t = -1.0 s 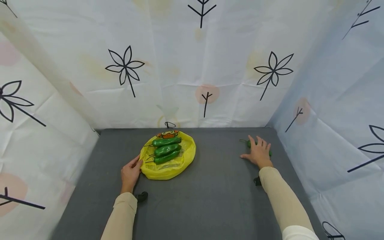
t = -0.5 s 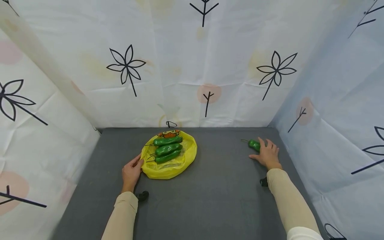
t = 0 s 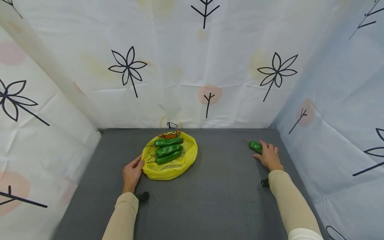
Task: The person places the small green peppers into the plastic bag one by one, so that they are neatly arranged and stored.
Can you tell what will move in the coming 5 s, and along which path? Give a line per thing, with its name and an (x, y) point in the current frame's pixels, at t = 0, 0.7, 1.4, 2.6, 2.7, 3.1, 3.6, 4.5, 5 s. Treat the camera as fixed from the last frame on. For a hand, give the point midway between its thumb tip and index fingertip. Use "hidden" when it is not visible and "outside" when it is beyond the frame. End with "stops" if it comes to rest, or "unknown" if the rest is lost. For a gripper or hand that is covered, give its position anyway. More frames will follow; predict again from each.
small green pepper: (258, 148) (255, 148) (246, 141) (228, 136) (226, 136) (220, 136) (212, 136) (197, 135) (189, 137)
right hand: (258, 148) (255, 148) (245, 142) (227, 137) (225, 136) (219, 136) (210, 137) (196, 135) (187, 137)

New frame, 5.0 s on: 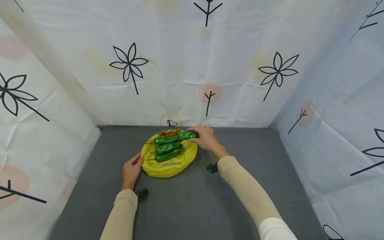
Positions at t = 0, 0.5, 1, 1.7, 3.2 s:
small green pepper: (189, 135) (181, 137) (173, 139) (165, 140) (163, 141)
right hand: (187, 135) (178, 137) (171, 139) (163, 139) (161, 141)

